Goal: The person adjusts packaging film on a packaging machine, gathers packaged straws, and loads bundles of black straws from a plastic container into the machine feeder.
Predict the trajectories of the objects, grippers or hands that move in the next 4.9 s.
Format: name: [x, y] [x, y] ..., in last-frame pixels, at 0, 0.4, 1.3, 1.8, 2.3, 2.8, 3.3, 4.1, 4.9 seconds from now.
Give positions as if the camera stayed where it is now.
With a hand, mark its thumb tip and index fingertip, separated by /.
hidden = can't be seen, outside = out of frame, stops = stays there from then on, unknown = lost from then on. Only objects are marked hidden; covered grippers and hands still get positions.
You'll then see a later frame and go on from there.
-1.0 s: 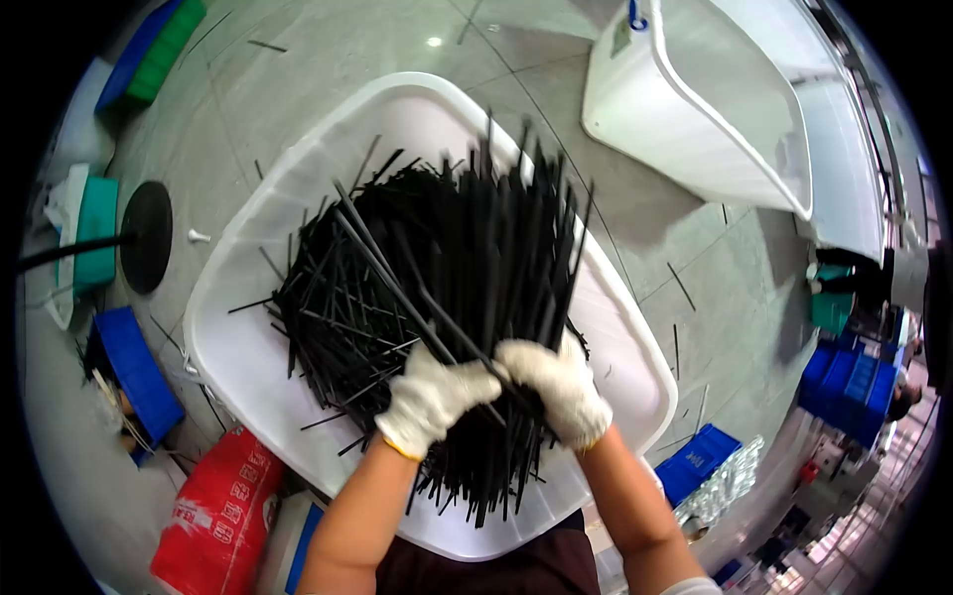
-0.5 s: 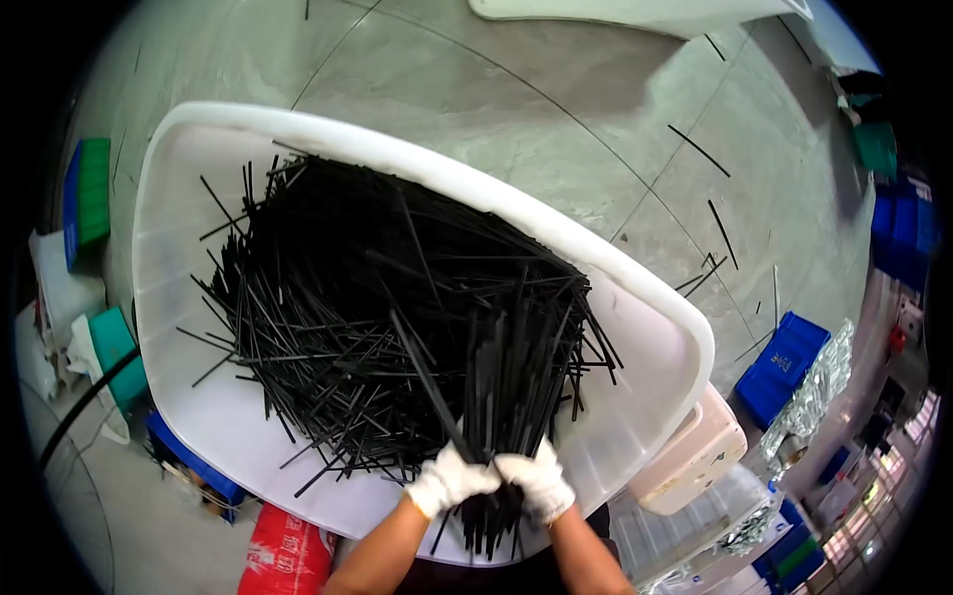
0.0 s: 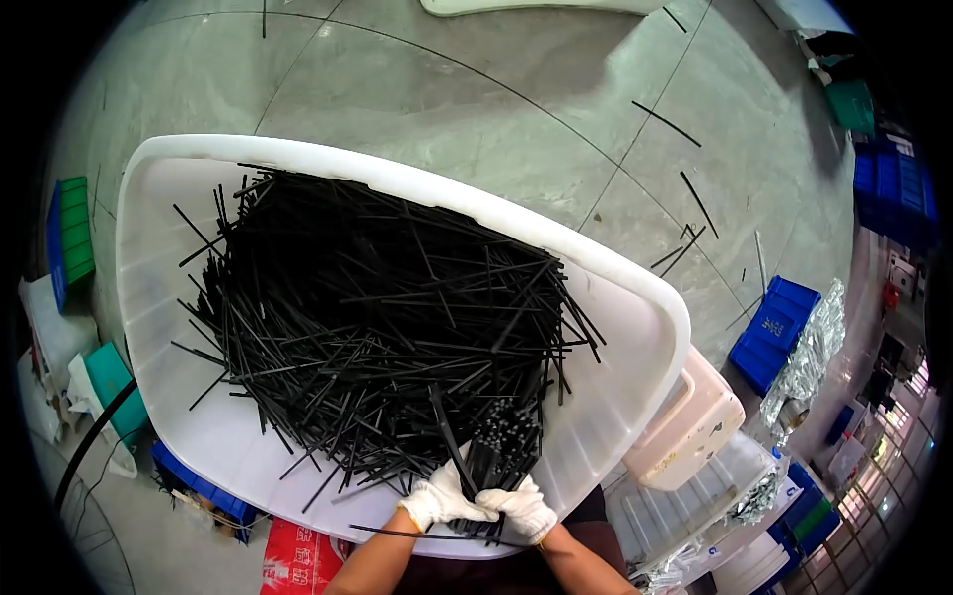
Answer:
bundle of black straws: [494, 464] [535, 374] [487, 489] [548, 397] hidden hidden hidden outside outside
left hand: [502, 507]/[485, 431] [552, 415]/[526, 325] [489, 520]/[488, 439] [569, 423]/[546, 352] outside unknown
right hand: [477, 491]/[492, 446] [537, 374]/[551, 345] [488, 488]/[492, 454] [564, 399]/[563, 338] unknown

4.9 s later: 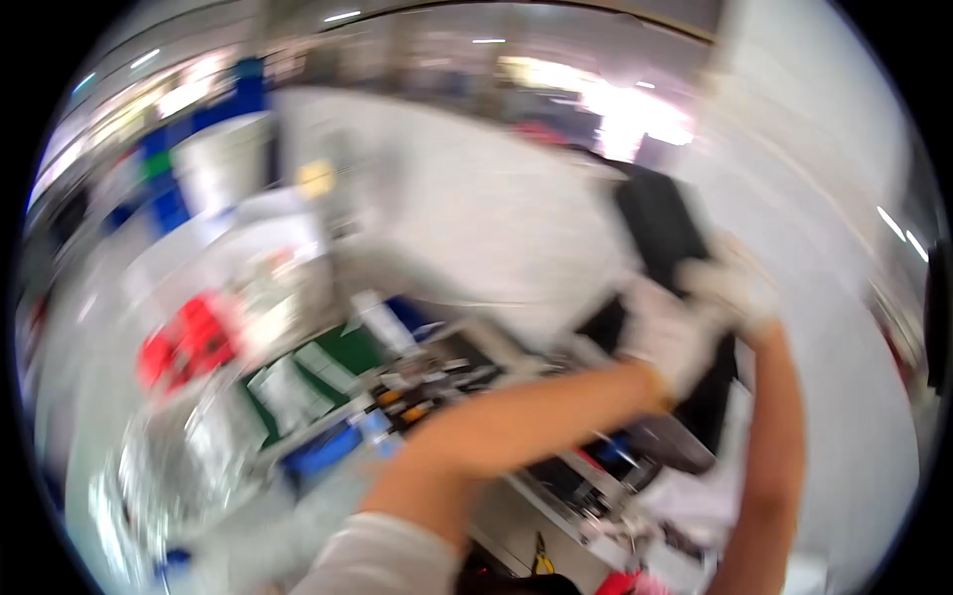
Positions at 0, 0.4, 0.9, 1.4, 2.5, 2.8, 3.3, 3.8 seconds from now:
bundle of black straws: [682, 283] [660, 337] [654, 337] [646, 357] stops
left hand: [707, 342]/[690, 297] [715, 366]/[692, 305] [670, 395]/[680, 371] [601, 321]/[612, 310] [600, 323]/[607, 311] stops
right hand: [691, 284]/[683, 251] [673, 342]/[663, 315] [614, 382]/[621, 323] [646, 372]/[650, 313] [637, 391]/[644, 360] [665, 403]/[650, 396] [656, 424]/[653, 427] [657, 385]/[657, 361]

